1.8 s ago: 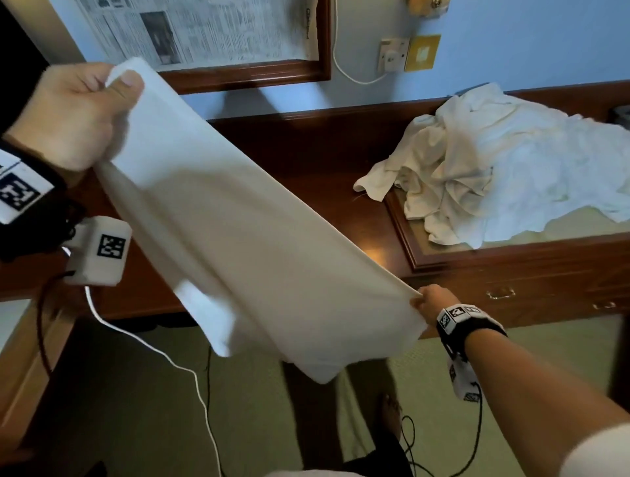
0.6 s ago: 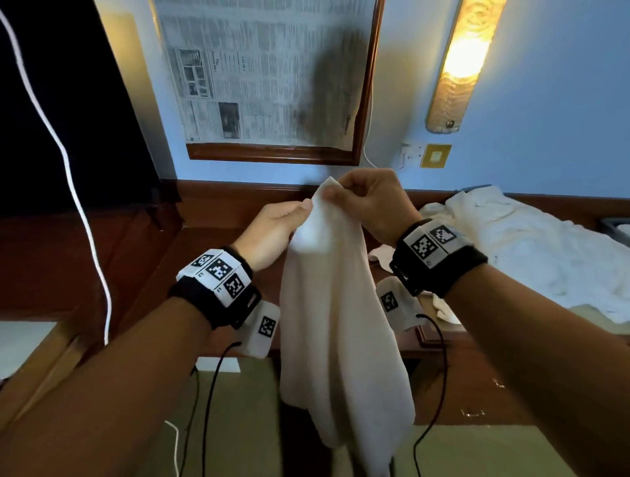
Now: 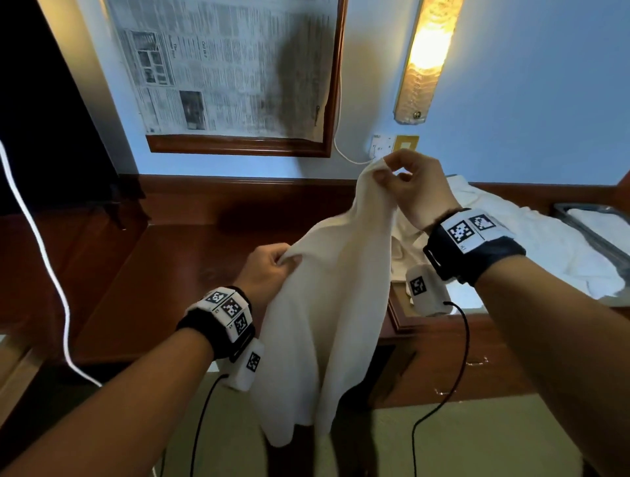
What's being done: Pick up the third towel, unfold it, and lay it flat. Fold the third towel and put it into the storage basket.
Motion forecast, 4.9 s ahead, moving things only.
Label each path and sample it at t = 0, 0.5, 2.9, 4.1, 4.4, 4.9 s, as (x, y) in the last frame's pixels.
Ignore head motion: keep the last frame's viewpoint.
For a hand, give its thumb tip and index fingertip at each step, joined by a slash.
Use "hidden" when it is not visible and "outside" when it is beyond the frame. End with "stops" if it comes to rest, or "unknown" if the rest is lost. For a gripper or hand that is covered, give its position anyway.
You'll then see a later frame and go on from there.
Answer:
white hotel towel with gold lettering: (325, 300) (292, 323) (261, 354) (251, 258) (258, 276) (251, 281)
left hand: (306, 255)/(295, 269) (301, 233)/(297, 247) unknown
right hand: (378, 167)/(376, 168) (319, 225)/(322, 228) (421, 286)/(423, 286) (355, 198)/(357, 192) (315, 248)/(321, 245) (305, 277)/(315, 263)

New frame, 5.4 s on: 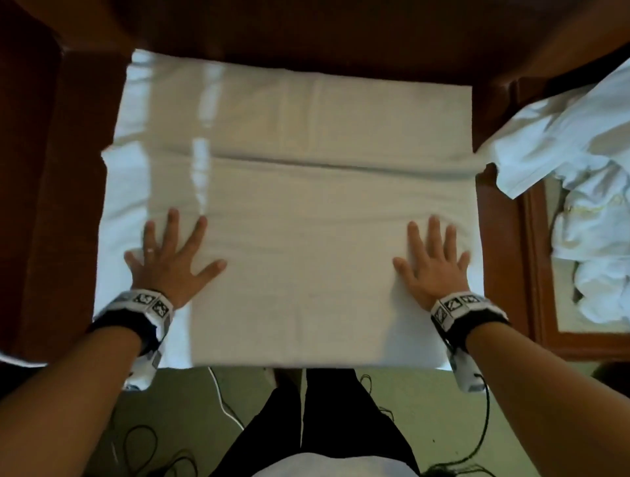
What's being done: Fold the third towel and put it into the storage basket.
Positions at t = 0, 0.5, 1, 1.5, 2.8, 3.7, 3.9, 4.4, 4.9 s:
white hotel towel with gold lettering: (293, 218) (291, 223) (298, 205) (297, 213) (286, 221) (291, 226) (296, 234) (297, 248) (299, 213)
left hand: (222, 262)/(200, 219) (237, 291)/(206, 236) (212, 233)/(190, 202) (101, 330)/(108, 321) (223, 350)/(203, 293) (204, 377)/(224, 324) (177, 379)/(191, 328) (126, 349)/(142, 359) (125, 210)/(125, 226)
right hand: (398, 261)/(411, 227) (389, 283)/(403, 247) (382, 242)/(401, 211) (310, 306)/(317, 267) (479, 331)/(485, 320) (406, 367)/(395, 322) (436, 369)/(424, 344) (458, 352)/(447, 347) (466, 223)/(462, 220)

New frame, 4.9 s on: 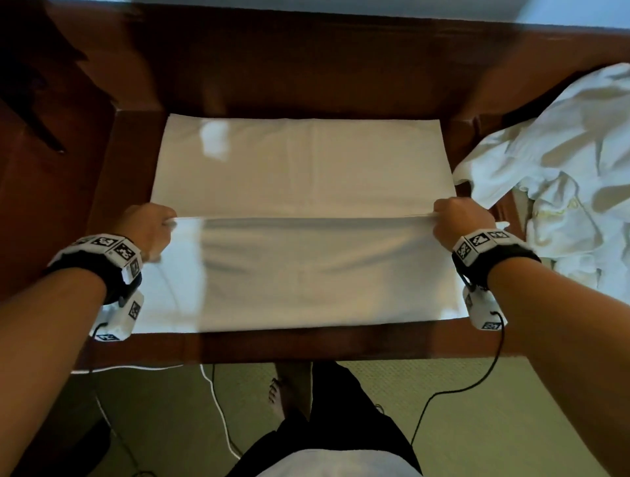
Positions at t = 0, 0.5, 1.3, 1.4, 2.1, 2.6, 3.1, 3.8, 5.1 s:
white hotel towel with gold lettering: (305, 224) (304, 219) (303, 252) (304, 252) (304, 247) (304, 247) (304, 247) (304, 247) (311, 248)
left hand: (165, 223)/(164, 236) (221, 268)/(212, 239) (209, 262)/(200, 265) (209, 254)/(196, 263) (237, 292)/(224, 257) (280, 327)/(264, 282) (282, 329)/(262, 281) (230, 249)/(219, 242) (220, 166)/(197, 168)
right hand: (446, 224)/(442, 222) (404, 253)/(408, 232) (410, 258)/(415, 257) (415, 254)/(424, 260) (386, 278)/(393, 250) (304, 318)/(313, 279) (419, 286)/(436, 260) (387, 252)/(392, 235) (419, 164)/(426, 166)

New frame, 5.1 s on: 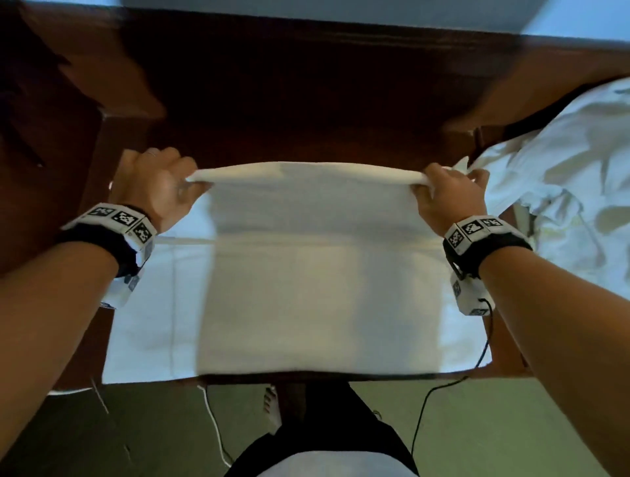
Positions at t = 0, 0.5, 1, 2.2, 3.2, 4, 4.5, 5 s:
white hotel towel with gold lettering: (305, 266) (296, 312) (295, 284) (299, 302) (280, 299) (343, 283) (423, 239) (392, 254)
left hand: (209, 183)/(185, 185) (191, 383)/(197, 355) (211, 342)/(229, 304) (232, 328)/(224, 289) (266, 318)/(244, 275) (273, 321)/(256, 289) (311, 300)/(302, 288) (302, 318)/(311, 285)
right hand: (418, 181)/(425, 183) (434, 376)/(433, 359) (430, 345)/(414, 305) (310, 332)/(312, 297) (449, 313)/(451, 292) (479, 220)/(486, 216) (474, 160)/(487, 142) (369, 352)/(359, 320)

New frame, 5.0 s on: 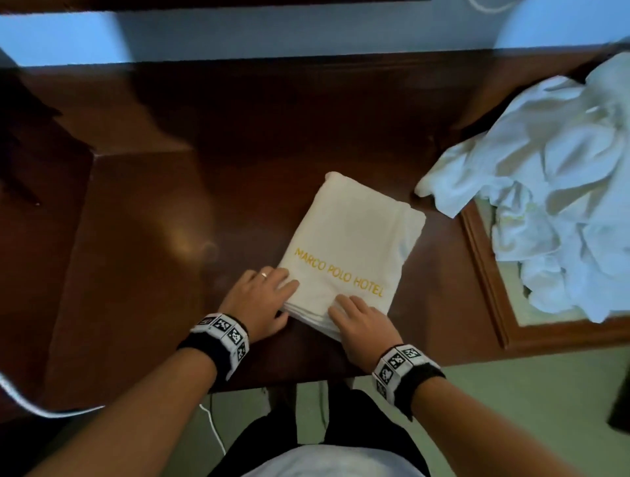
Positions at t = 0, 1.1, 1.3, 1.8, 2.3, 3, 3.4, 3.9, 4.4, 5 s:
white hotel towel with gold lettering: (349, 251) (332, 282) (332, 282) (342, 294) (344, 298) (346, 300) (341, 303) (341, 303) (338, 304) (484, 282)
left hand: (282, 320)/(288, 290) (325, 293)/(329, 262) (307, 320)/(313, 285) (319, 215)/(296, 215) (283, 206)/(275, 222) (326, 214)/(313, 214) (335, 288)/(340, 249) (315, 314)/(308, 268) (317, 327)/(292, 308) (473, 269)/(443, 252)
right hand: (349, 348)/(336, 318) (348, 300)/(359, 277) (351, 334)/(363, 307) (394, 235)/(407, 253) (423, 241)/(425, 260) (423, 244)/(423, 255) (380, 280)/(388, 250) (366, 329)/(387, 297) (352, 336)/(376, 339) (522, 306)/(540, 305)

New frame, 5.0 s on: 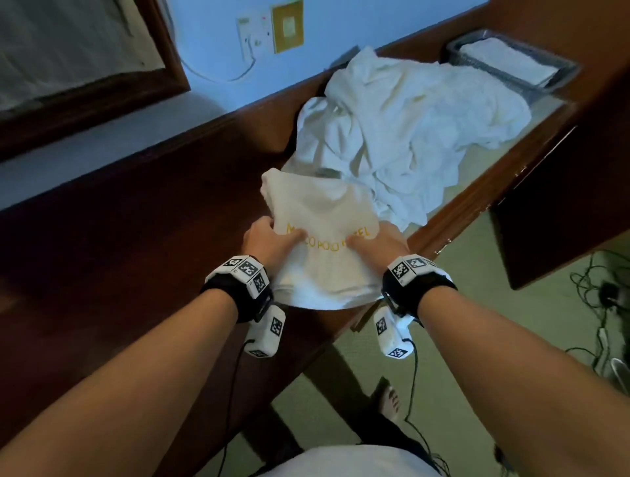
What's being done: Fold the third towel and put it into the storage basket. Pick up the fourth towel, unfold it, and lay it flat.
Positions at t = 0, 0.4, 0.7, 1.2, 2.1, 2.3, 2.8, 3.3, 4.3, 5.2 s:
white hotel towel with gold lettering: (323, 236) (483, 145) (584, 116) (628, 69) (558, 30) (539, 26) (516, 53) (510, 52) stops
white hotel towel with gold lettering: (408, 123) (408, 123) (408, 123) (408, 123) (408, 123) (408, 123) (408, 123) (408, 123) (408, 123) (441, 101)
left hand: (305, 231)/(287, 233) (477, 137)/(456, 139) (571, 101)/(555, 106) (619, 51)/(602, 57) (561, 30)/(549, 40) (542, 29)/(534, 35) (522, 62)/(501, 63) (509, 56)/(484, 45) (437, 45)/(428, 53) (415, 46)/(407, 50)
right hand: (349, 237)/(364, 231) (508, 148)/(518, 148) (627, 108)/(625, 121) outside (577, 22)/(590, 19) (555, 19)/(563, 18) (545, 56)/(543, 53) (534, 67)/(524, 60) (497, 60)/(500, 64) (447, 32)/(436, 36)

